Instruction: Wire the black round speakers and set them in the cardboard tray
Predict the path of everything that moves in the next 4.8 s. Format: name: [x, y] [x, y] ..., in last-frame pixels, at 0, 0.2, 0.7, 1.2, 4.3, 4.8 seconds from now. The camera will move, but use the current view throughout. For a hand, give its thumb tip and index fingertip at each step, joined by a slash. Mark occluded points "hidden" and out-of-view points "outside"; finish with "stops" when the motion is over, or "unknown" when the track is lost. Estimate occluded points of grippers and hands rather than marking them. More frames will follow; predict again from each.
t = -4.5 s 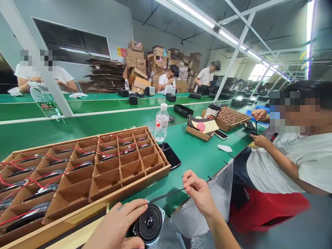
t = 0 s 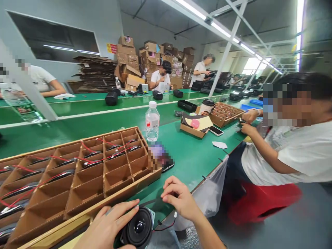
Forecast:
black round speaker: [140, 227] [139, 227] [140, 226] [141, 226] [80, 131] [83, 139]
thin black foam strip: [150, 201] [151, 203] [155, 209] [155, 215] hidden hidden
left hand: [130, 247]/[139, 209] outside/[139, 209] outside/[144, 207] outside/[148, 207] [95, 134]/[88, 131] [34, 151]/[17, 159]
right hand: [159, 198]/[160, 199] [162, 201]/[161, 203] [162, 211]/[161, 213] [160, 219]/[160, 222] unknown

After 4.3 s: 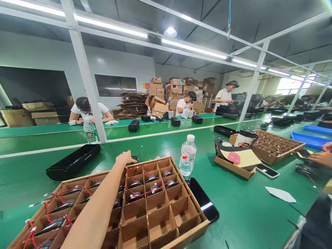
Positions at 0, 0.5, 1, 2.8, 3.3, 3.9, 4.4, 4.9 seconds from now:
black round speaker: [133, 159] [147, 173] stops
left hand: [136, 158]/[130, 155] [97, 171]/[87, 177] [102, 175]/[95, 179] outside unknown

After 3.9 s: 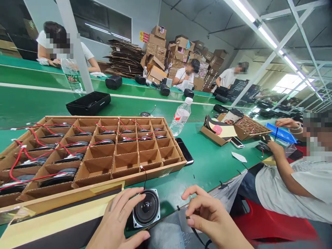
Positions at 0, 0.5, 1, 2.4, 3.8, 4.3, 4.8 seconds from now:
black round speaker: [146, 207] [149, 214] [150, 216] [148, 214] [147, 215] [149, 214] [152, 218]
thin black foam strip: [197, 234] [168, 196] [152, 187] [178, 190] hidden hidden [191, 206]
left hand: [146, 224]/[144, 198] [141, 232]/[145, 187] [140, 232]/[149, 188] [137, 225]/[153, 197] [136, 224]/[155, 198] [138, 223]/[156, 202] [141, 243]/[159, 201]
right hand: [185, 219]/[186, 219] [162, 194]/[162, 198] [153, 195]/[150, 198] [194, 206]/[185, 185] unknown

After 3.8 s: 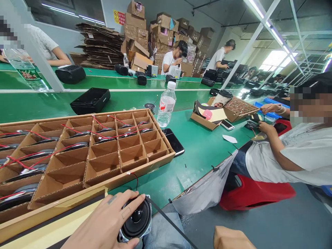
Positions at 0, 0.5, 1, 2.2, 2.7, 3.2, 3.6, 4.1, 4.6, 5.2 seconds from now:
thin black foam strip: hidden hidden [177, 205] [175, 213] [171, 216] [165, 219] [162, 191] [156, 182] [163, 196] [164, 213]
left hand: [125, 228]/[144, 197] [126, 227]/[146, 200] [131, 247]/[148, 199] [127, 239]/[143, 194] [126, 235]/[149, 197] [142, 219]/[136, 189] [118, 228]/[139, 191] [120, 234]/[137, 195] [122, 237]/[139, 196] [123, 232]/[146, 196]

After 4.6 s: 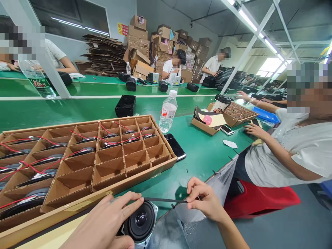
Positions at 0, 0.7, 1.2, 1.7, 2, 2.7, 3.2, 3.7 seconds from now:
black round speaker: [141, 219] [141, 218] [142, 218] [140, 214] stops
thin black foam strip: [166, 201] [168, 217] [164, 236] [156, 195] [153, 189] [158, 197] [160, 204] [158, 199]
left hand: [127, 243]/[143, 201] [128, 237]/[150, 201] [126, 231]/[156, 204] unknown
right hand: [185, 208]/[188, 205] [181, 243]/[187, 239] outside [171, 215]/[167, 199] [161, 185]/[163, 184] [167, 200]/[168, 203] [165, 213]/[167, 214] [162, 203]/[163, 202]

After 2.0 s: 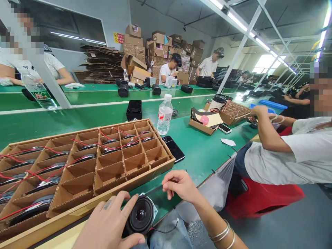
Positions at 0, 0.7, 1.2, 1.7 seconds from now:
thin black foam strip: [153, 190] [158, 198] [160, 205] [158, 199]
left hand: [135, 232]/[138, 196] [137, 225]/[144, 196] [137, 224]/[147, 197] [127, 239]/[151, 200]
right hand: [161, 186]/[162, 186] [166, 201]/[169, 203] [165, 213]/[167, 214] [162, 203]/[164, 203]

